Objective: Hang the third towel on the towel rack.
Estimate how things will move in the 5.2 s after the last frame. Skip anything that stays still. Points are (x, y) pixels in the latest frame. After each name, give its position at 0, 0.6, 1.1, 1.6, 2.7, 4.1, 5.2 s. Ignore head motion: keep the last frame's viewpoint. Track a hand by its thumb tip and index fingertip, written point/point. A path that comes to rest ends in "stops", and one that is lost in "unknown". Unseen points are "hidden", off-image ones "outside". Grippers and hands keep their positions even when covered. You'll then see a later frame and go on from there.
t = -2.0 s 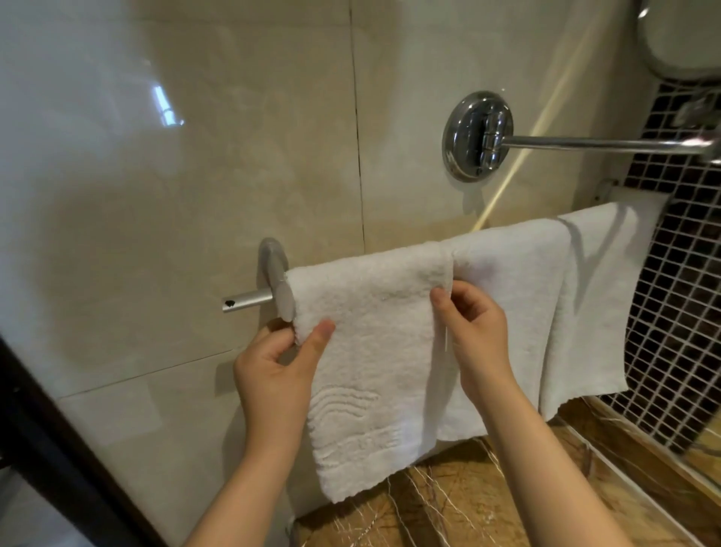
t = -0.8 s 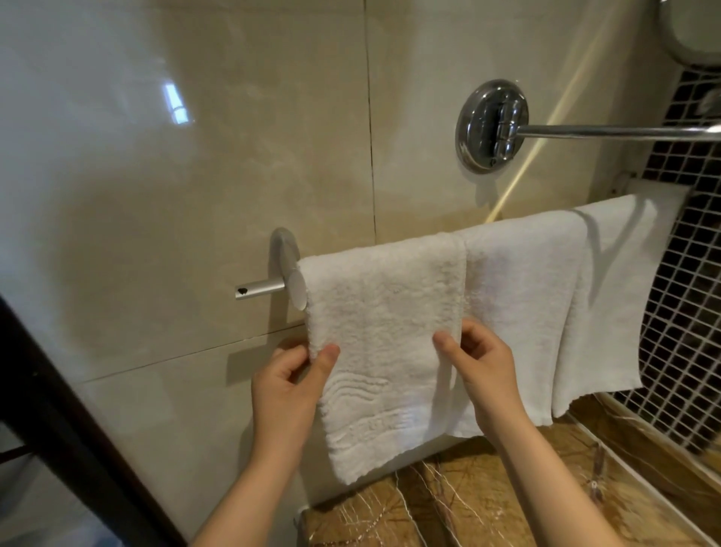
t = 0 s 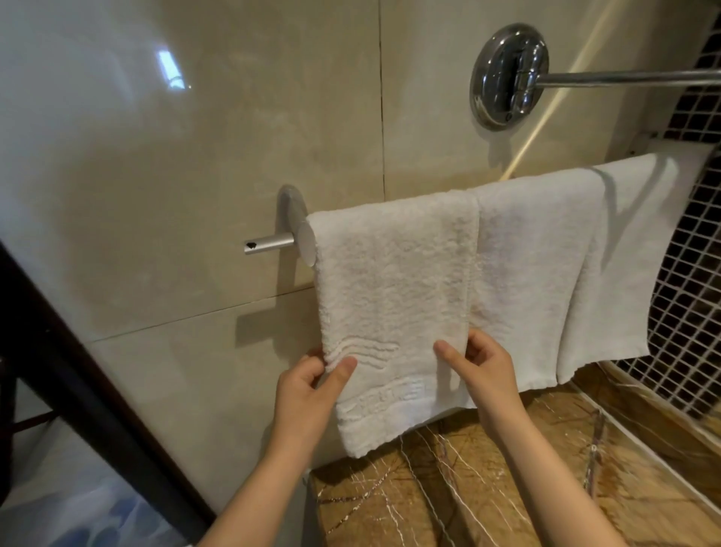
left hand: (352, 362)/(344, 379) (358, 378)/(345, 397) (365, 403)/(356, 393) (358, 409)/(353, 409) (366, 431)/(347, 448) (368, 450)/(367, 439) (326, 230)/(325, 197)
right hand: (437, 343)/(439, 332) (440, 358)/(438, 349) (436, 381)/(434, 379) (421, 402)/(424, 383) (431, 416)/(432, 409) (366, 465)/(360, 462) (358, 449)/(359, 448)

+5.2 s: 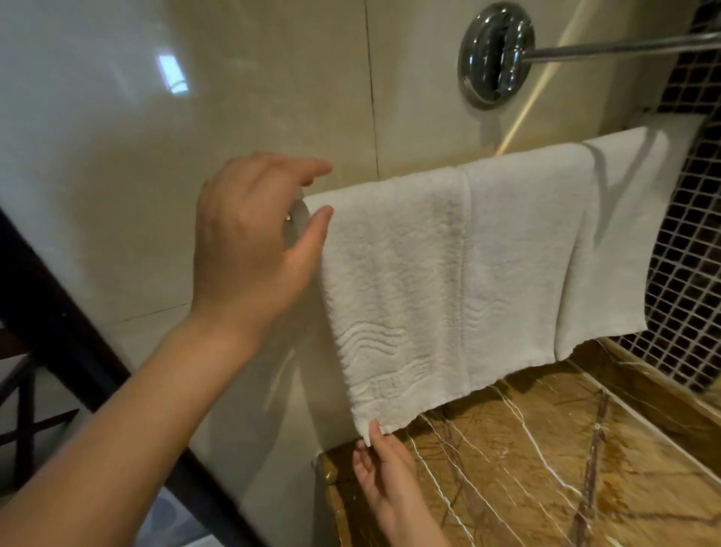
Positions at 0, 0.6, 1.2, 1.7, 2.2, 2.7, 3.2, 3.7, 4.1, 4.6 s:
white towel with embossed waves: (394, 299) (395, 300) (391, 302) (388, 305) (403, 314) stops
left hand: (319, 206)/(316, 175) (336, 182)/(337, 185) (426, 190)/(428, 169) (423, 189)/(426, 174) (490, 184)/(492, 163) (486, 189)/(492, 164) (584, 144)/(575, 118) (604, 148)/(601, 142) stops
right hand: (362, 427)/(362, 426) (372, 425)/(374, 425) (413, 383)/(399, 384) (414, 396)/(406, 393) (488, 352)/(466, 351) (484, 359)/(469, 359) (566, 352)/(534, 360) (542, 330)/(519, 329) (542, 337)/(523, 339) (541, 339)/(532, 343)

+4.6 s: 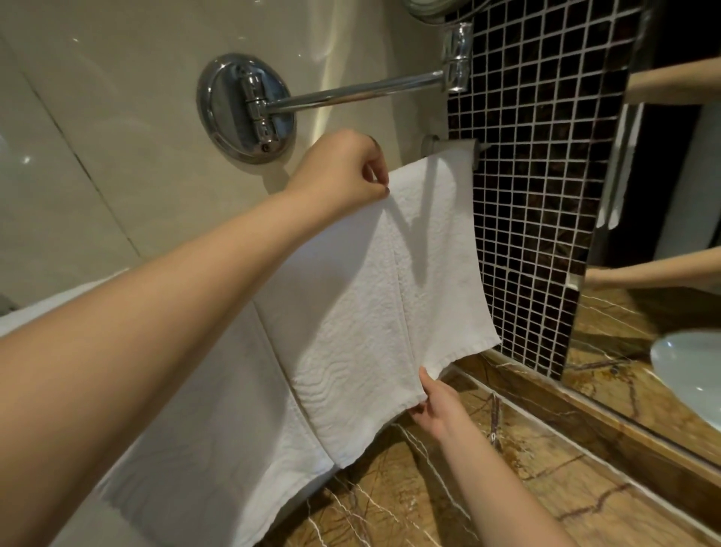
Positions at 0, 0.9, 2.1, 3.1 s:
white towel with embossed waves: (205, 434) (205, 434) (185, 419) (196, 420)
left hand: (383, 184)/(386, 182) (324, 211)/(322, 212) (157, 292)/(152, 285) (138, 310)/(143, 296)
right hand: (414, 371)/(407, 377) (426, 219)/(386, 170) (265, 298)/(210, 226) (241, 325)/(187, 247)

